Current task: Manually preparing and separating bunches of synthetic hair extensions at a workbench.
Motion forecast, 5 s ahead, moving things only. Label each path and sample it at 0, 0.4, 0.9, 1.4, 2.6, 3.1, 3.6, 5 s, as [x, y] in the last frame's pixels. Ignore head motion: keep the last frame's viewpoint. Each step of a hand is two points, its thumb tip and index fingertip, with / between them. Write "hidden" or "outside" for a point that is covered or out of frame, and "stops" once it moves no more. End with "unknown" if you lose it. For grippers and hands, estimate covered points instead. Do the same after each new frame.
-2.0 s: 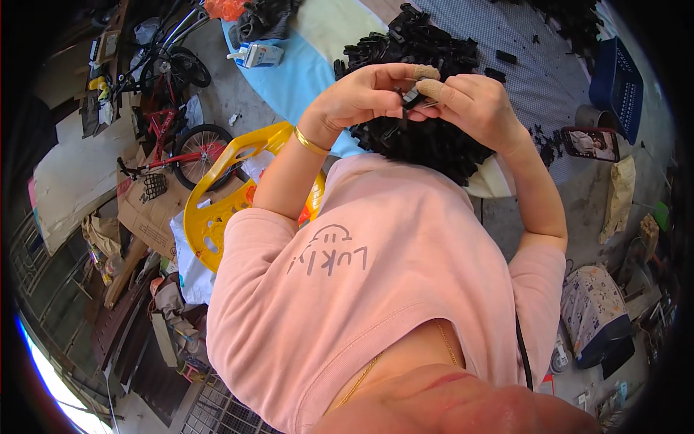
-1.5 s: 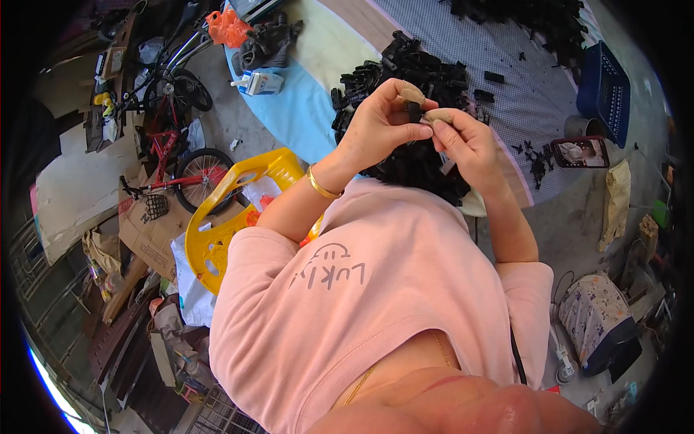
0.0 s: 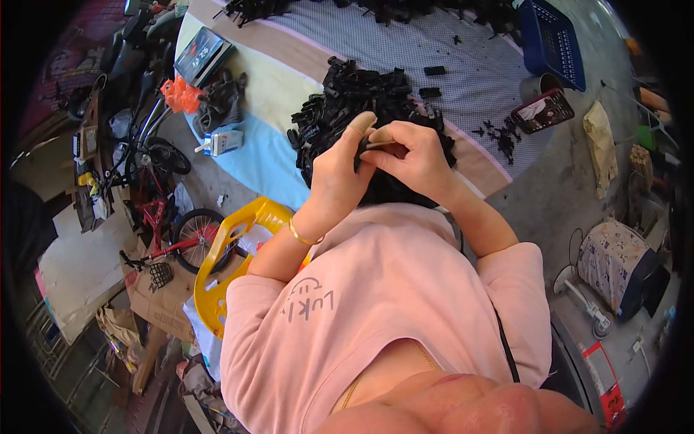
small metal trimming blade: [380, 144] [415, 170] [389, 138] [382, 146] hidden hidden [378, 122] [394, 149]
black plastic piece: [361, 153] [397, 173] [377, 145] [372, 141] hidden hidden hidden hidden
black plastic piece: hidden hidden hidden hidden [373, 91] [379, 122] [367, 122] [363, 131]
left hand: [371, 158]/[366, 116] [354, 222]/[377, 152] [378, 160]/[372, 148] [376, 152]/[370, 138] [348, 104]/[353, 84] [373, 131]/[382, 104] [374, 132]/[365, 111] [378, 146]/[371, 117]
right hand: [372, 156]/[375, 139] [404, 170]/[397, 157] [393, 140]/[384, 132] [386, 142]/[386, 144] [386, 79]/[379, 65] [399, 123]/[392, 108] [383, 120]/[379, 124] [385, 135]/[376, 131]

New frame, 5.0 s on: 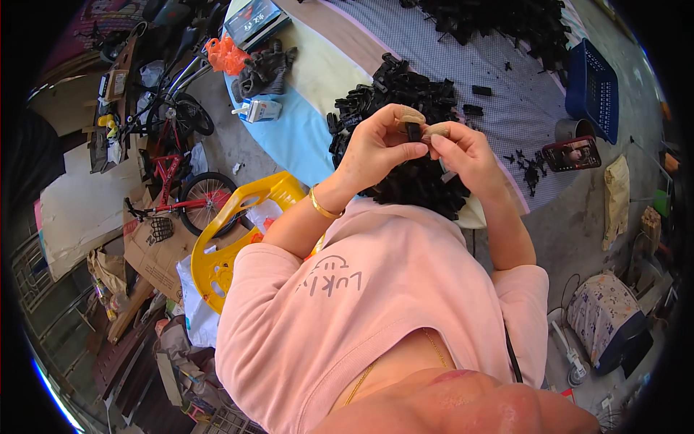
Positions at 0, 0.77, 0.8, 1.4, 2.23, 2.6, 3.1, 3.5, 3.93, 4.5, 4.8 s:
small metal trimming blade: [438, 156] [466, 51] [465, 45] [420, 110] [419, 118] [420, 126] [421, 128] [428, 152] [446, 128] [454, 132] [432, 124]
black plastic piece: hidden hidden hidden [405, 110] [409, 108] [413, 118] [410, 119] [410, 124] [430, 127] [436, 140] [424, 118]
left hand: [424, 149]/[424, 120] [419, 136]/[417, 107] [420, 141]/[420, 112] [399, 98]/[419, 88] [417, 126]/[418, 92] [413, 134]/[423, 96] [414, 133]/[419, 107] [415, 133]/[415, 111] [433, 152]/[436, 98] [429, 145]/[434, 136] [425, 128]/[422, 113]
right hand: [433, 141]/[425, 135] [446, 63]/[450, 56] [452, 54]/[459, 46] [429, 106]/[419, 93] [424, 119]/[416, 117] [425, 125]/[418, 124] [426, 127]/[417, 126] [424, 127]/[415, 127] [435, 139]/[439, 122] [446, 140]/[436, 125] [442, 124]/[436, 124]

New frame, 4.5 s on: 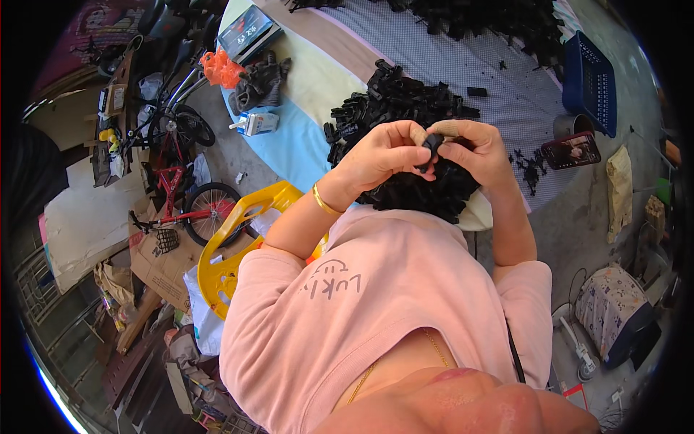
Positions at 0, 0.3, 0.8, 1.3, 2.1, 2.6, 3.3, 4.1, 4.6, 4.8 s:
small metal trimming blade: [448, 140] [427, 132] [422, 120] [442, 98] [465, 72] [436, 65] [439, 131] [426, 143] [429, 169] [431, 169]
black plastic piece: [430, 149] [418, 126] [413, 118] hidden hidden hidden hidden hidden hidden hidden
black plastic piece: hidden hidden hidden hidden hidden [424, 63] [425, 138] [420, 135] stops
left hand: [423, 154]/[428, 144] [419, 137]/[415, 121] [413, 129]/[411, 117] [413, 168]/[418, 137] [404, 85]/[406, 74] [393, 119]/[398, 109] [414, 167]/[420, 137] [419, 149]/[419, 124] [413, 143]/[409, 134] [416, 141]/[413, 122]
right hand: [441, 148]/[430, 133] [436, 132]/[431, 132] [420, 124]/[418, 128] [448, 15]/outside [465, 75]/[463, 66] [437, 72]/[440, 63] [433, 145]/[438, 130] [435, 139]/[428, 144] [424, 138]/[417, 146] [427, 137]/[419, 143]

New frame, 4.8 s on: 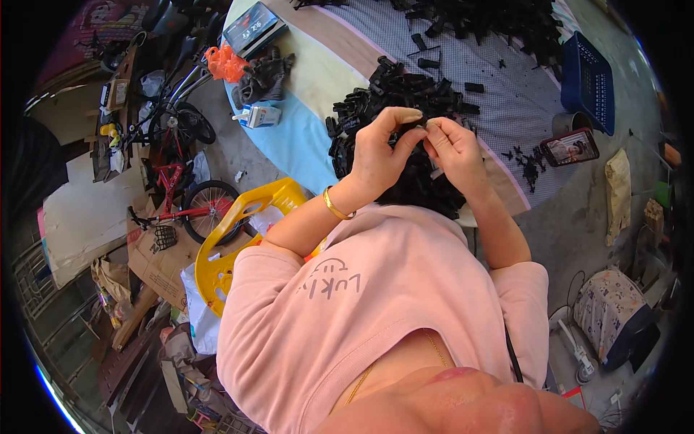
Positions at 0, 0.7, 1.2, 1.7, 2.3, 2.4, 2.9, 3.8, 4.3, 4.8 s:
small metal trimming blade: [432, 158] [439, 127] [423, 131] [419, 128] [434, 59] [433, 60] [425, 117] [423, 122] [418, 121] [436, 162]
black plastic piece: [416, 124] [426, 141] [411, 125] [407, 130] hidden hidden hidden hidden hidden hidden
black plastic piece: [428, 64] [428, 64] [428, 64] [428, 64] [427, 58] [430, 62] [410, 101] [414, 117] [409, 109] [414, 129]
left hand: [416, 132]/[413, 113] [427, 153]/[433, 121] [418, 140]/[419, 112] [412, 136]/[414, 116] [416, 150]/[417, 116] [411, 132]/[401, 90] [412, 121]/[407, 84] [420, 128]/[417, 106] [403, 117]/[404, 100] [408, 119]/[422, 101]
right hand: [427, 127]/[419, 134] [423, 132]/[434, 126] [429, 129]/[418, 129] [424, 124]/[417, 127] [434, 65]/[438, 59] [426, 67]/[428, 61] [418, 125]/[418, 118] [427, 123]/[423, 124] [422, 124]/[421, 126] [434, 165]/[435, 157]

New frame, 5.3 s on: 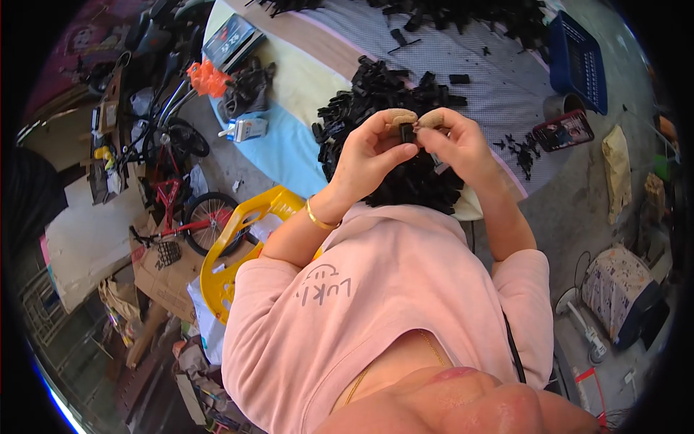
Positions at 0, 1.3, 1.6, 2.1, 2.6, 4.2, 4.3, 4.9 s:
small metal trimming blade: [433, 155] hidden hidden hidden [409, 116] [431, 132] [432, 131] [416, 132]
black plastic piece: [407, 133] [375, 119] [379, 133] hidden hidden hidden hidden hidden
black plastic piece: [398, 37] [398, 37] [405, 37] [395, 96] [398, 109] [421, 126] [421, 126] [407, 122]
left hand: [413, 150]/[412, 116] [375, 130]/[382, 108] [380, 141]/[389, 122] [385, 113]/[395, 74] [405, 124]/[391, 93] [419, 147]/[425, 110] [419, 148]/[424, 110] [413, 140]/[413, 111]
right hand: [422, 134]/[415, 127] [408, 45]/[409, 38] [411, 47]/[411, 47] [403, 121]/[401, 111] [420, 115]/[414, 116] [420, 141]/[423, 131] [422, 140]/[424, 130] [422, 133]/[415, 131]

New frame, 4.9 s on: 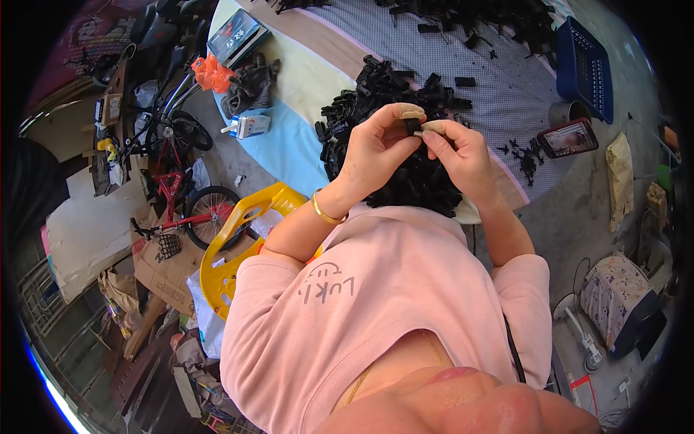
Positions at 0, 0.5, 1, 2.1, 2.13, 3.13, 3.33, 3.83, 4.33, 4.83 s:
small metal trimming blade: [421, 135] [426, 156] hidden [423, 120] [421, 121] [430, 131] [449, 162] [437, 137] [419, 126] hidden
black plastic piece: [473, 41] [473, 41] [474, 41] [412, 115] [411, 116] [417, 134] [437, 156] [421, 123] [410, 115] [392, 110]
left hand: [418, 143]/[419, 114] [409, 132]/[408, 116] [412, 156]/[424, 130] [421, 133]/[415, 103] [421, 133]/[416, 103] [413, 152]/[424, 101] [409, 183]/[430, 118] [418, 140]/[416, 128] [412, 133]/[412, 112] [399, 124]/[397, 111]
right hand: [427, 136]/[420, 134] [420, 127]/[413, 131] [479, 44]/[483, 35] [431, 122]/[421, 123] [429, 122]/[419, 122] [422, 139]/[423, 125] [445, 152]/[441, 142] [436, 127]/[432, 120] [424, 124]/[423, 127] [412, 98]/[408, 96]

